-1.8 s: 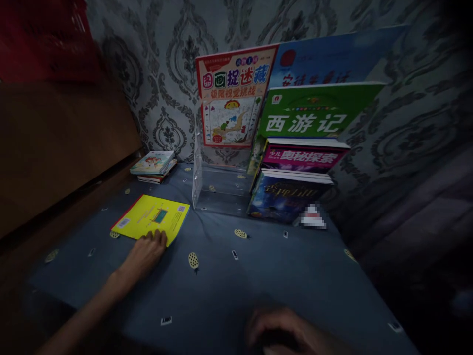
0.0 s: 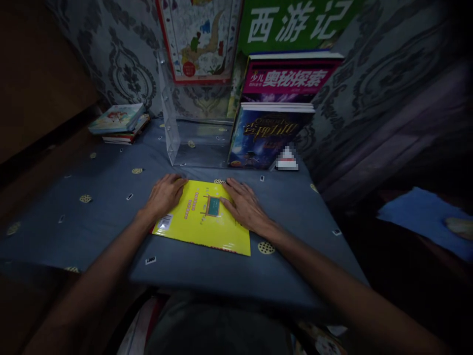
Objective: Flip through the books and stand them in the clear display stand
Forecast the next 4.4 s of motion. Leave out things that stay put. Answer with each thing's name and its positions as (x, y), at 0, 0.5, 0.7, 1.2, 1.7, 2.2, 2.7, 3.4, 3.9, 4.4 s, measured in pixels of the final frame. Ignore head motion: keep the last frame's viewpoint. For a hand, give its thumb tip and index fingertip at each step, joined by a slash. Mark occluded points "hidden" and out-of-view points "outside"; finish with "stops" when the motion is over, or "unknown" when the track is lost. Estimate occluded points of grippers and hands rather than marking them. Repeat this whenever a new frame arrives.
left hand: (183, 186)/(188, 181) (188, 190)/(195, 186) (202, 207)/(208, 196) (208, 251)/(215, 219) (210, 240)/(210, 225) (213, 242)/(206, 231) (215, 246)/(210, 229) (193, 214)/(196, 204) (171, 182)/(178, 185) (169, 183)/(177, 185)
right hand: (221, 198)/(221, 185) (225, 198)/(223, 186) (226, 198)/(222, 189) (219, 219)/(209, 208) (236, 205)/(227, 198) (170, 211)/(159, 210) (197, 198)/(188, 187) (238, 208)/(228, 192) (199, 230)/(192, 226) (164, 230)/(159, 224)

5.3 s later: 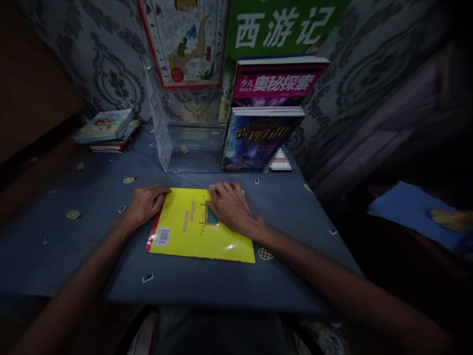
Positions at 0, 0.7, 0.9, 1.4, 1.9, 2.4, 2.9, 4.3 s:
yellow math workbook: (202, 221) (201, 220) (202, 221) (202, 220) (201, 215) (210, 195) (201, 199) (206, 224)
left hand: (163, 194)/(171, 192) (229, 206)/(244, 201) (247, 239)/(251, 228) (226, 259)/(231, 236) (209, 243)/(219, 237) (180, 185)/(185, 191) (162, 160)/(161, 172) (179, 192)/(184, 185)
right hand: (208, 201)/(209, 196) (245, 199)/(238, 195) (245, 200)/(238, 194) (244, 201)/(238, 193) (251, 204)/(237, 198) (247, 195)/(242, 188) (235, 207)/(225, 204) (230, 188)/(219, 180)

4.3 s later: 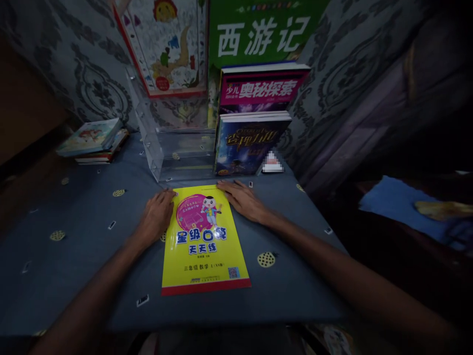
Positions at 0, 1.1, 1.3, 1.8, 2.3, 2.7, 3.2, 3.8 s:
left hand: (172, 202)/(177, 195) (198, 203)/(207, 195) (198, 203)/(207, 195) (204, 216)/(215, 209) (214, 237)/(224, 228) (232, 284)/(247, 281) (219, 283)/(239, 277) (175, 214)/(183, 203)
right hand: (224, 194)/(212, 187) (228, 205)/(218, 196) (231, 215)/(217, 206) (236, 237)/(222, 230) (236, 234)/(223, 229) (238, 231)/(225, 223) (236, 234)/(224, 229) (164, 292)/(151, 269)

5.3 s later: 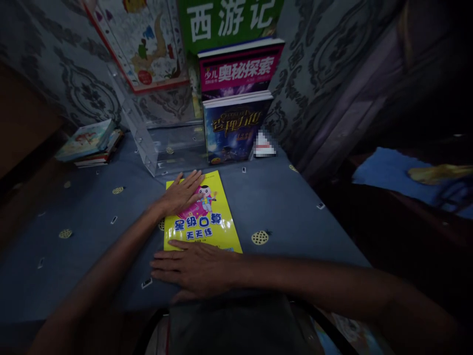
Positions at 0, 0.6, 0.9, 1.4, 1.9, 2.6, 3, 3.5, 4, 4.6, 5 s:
yellow math workbook: (198, 217) (200, 215) (201, 220) (199, 218) (199, 221) (198, 220) (197, 220) (196, 220) (194, 221) (184, 227) (194, 221)
left hand: (205, 197)/(208, 179) (222, 186)/(227, 173) (214, 174)/(222, 171) (228, 211)/(223, 179) (250, 298)/(255, 250) (218, 255)/(232, 238) (218, 257)/(232, 239) (190, 210)/(189, 192) (194, 207)/(192, 193) (232, 226)/(224, 219) (233, 219)/(230, 222)
right hand: (167, 305)/(151, 276) (171, 287)/(158, 267) (198, 233)/(186, 217) (218, 191)/(209, 181) (218, 191)/(209, 180) (210, 219)/(195, 214) (210, 199)/(205, 184) (212, 197)/(206, 184) (225, 181)/(213, 176) (227, 196)/(216, 197) (237, 200)/(224, 203)

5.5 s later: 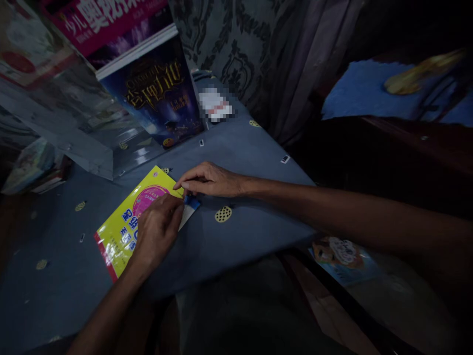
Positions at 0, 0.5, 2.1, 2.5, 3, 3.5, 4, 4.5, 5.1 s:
left hand: (181, 205)/(186, 208) (184, 207)/(190, 207) (160, 273)/(171, 258) (149, 274)/(166, 264) (148, 275)/(168, 262) (148, 270)/(162, 263) (140, 211)/(137, 194) (134, 201)/(130, 189) (116, 199)/(116, 196)
right hand: (180, 186)/(175, 194) (180, 190)/(184, 201) unknown

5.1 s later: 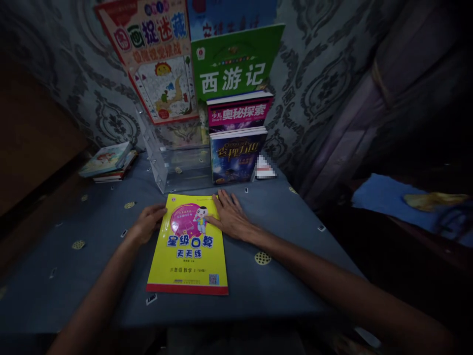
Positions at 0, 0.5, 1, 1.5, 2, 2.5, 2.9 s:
yellow math workbook: (190, 240) (198, 234) (195, 237) (193, 241) (180, 212) (201, 237) (190, 228)
left hand: (172, 210)/(169, 207) (174, 194)/(174, 199) unknown
right hand: (203, 215)/(213, 196) (216, 197)/(213, 195) (213, 186)/(199, 194) (209, 197)/(201, 201) (202, 183)/(196, 183) (212, 171)/(218, 183) (212, 232)/(203, 231)

